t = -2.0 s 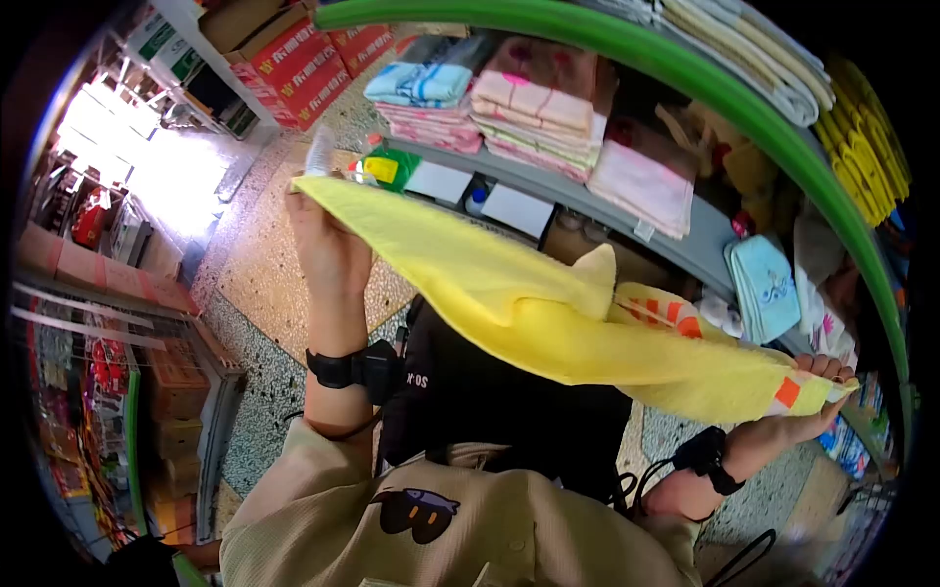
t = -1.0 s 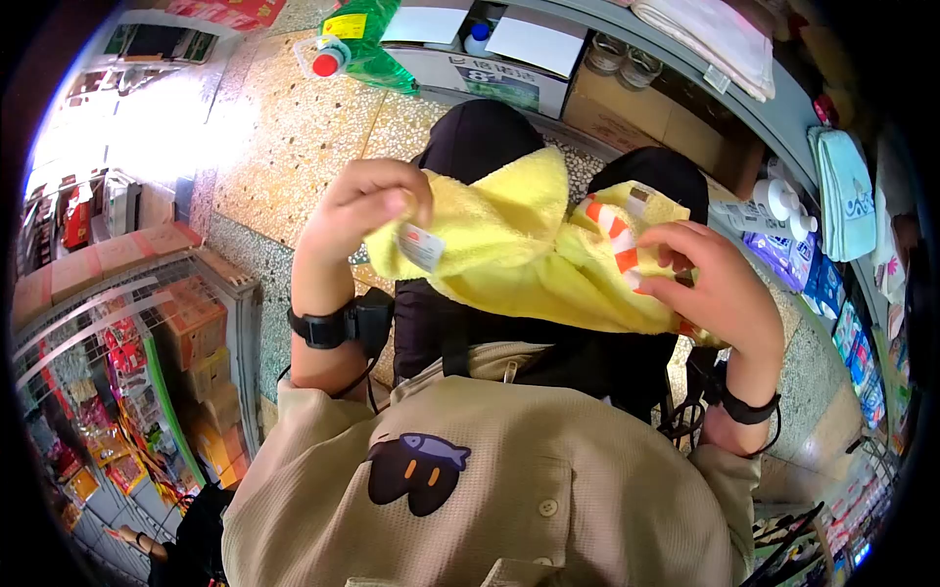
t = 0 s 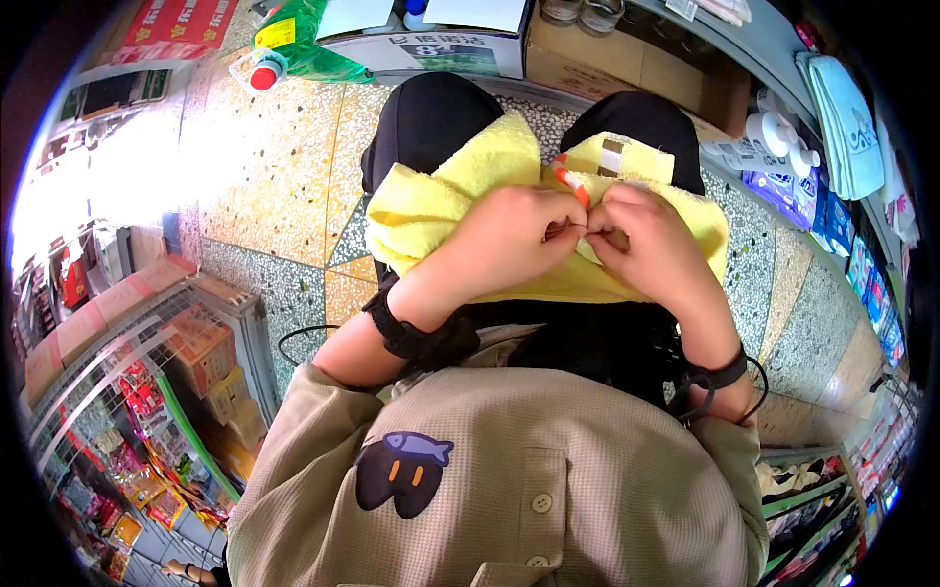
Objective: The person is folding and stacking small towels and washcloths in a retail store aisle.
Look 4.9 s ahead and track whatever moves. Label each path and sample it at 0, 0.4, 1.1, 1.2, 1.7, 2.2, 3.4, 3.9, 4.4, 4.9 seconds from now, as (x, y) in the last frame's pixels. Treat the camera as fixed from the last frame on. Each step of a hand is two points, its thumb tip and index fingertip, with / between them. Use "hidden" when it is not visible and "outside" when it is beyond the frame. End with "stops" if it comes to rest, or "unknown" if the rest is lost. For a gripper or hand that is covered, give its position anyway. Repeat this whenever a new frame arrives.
left hand: (572, 235)/(574, 226) (571, 228)/(573, 218) (575, 222)/(576, 217) (575, 219)/(577, 215) (572, 215)/(574, 210) (575, 228)/(575, 219) (581, 236)/(583, 231) stops
right hand: (599, 243)/(605, 231) (596, 242)/(602, 228) (584, 233)/(606, 231) (583, 232)/(604, 230) (589, 231)/(599, 224) (597, 236)/(605, 230) (606, 241)/(611, 232) stops

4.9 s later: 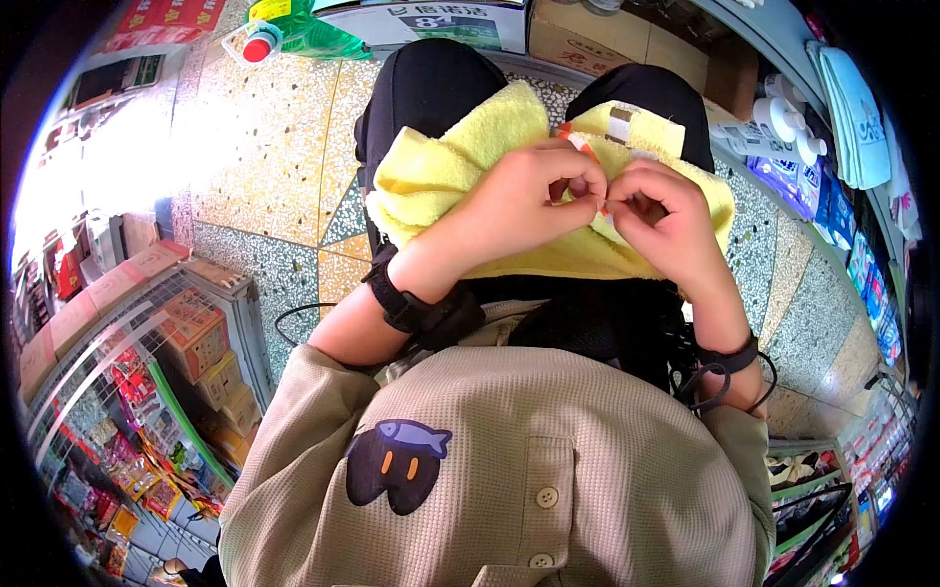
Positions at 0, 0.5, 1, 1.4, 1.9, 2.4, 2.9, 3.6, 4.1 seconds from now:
right hand: (618, 209)/(620, 203) (621, 208)/(621, 201) (619, 206)/(619, 199) (616, 201)/(618, 192) (607, 208)/(611, 196) (606, 206)/(616, 198) (613, 206)/(622, 198) (614, 191)/(617, 189) (614, 189)/(613, 183)

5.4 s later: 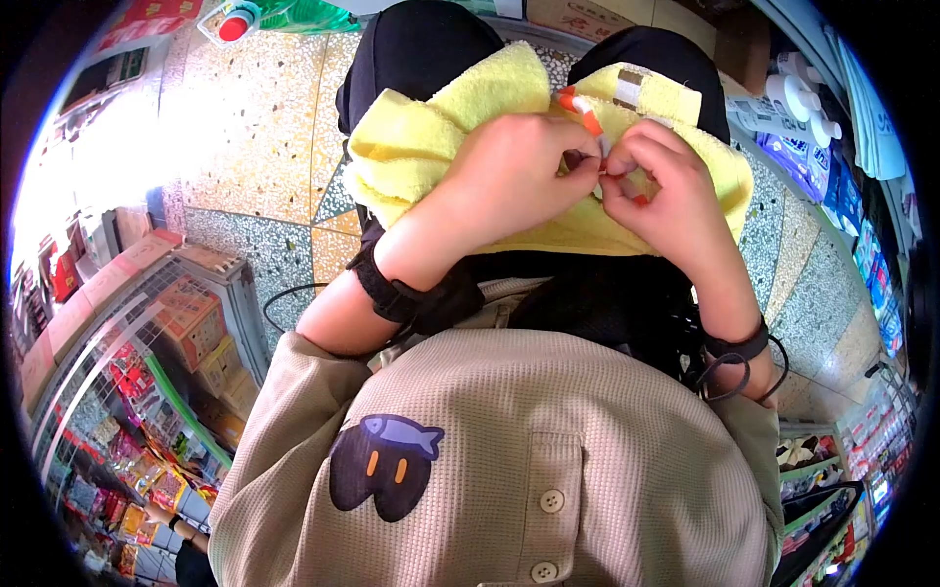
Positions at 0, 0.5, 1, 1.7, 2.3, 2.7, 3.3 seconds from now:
yellow towel with orange and white checked stripe: (548, 150) (549, 152) (553, 167) stops
left hand: (591, 169)/(588, 157) (587, 182)/(587, 172) (588, 177)/(588, 169) (595, 169)/(598, 173) (594, 173)/(597, 175) unknown

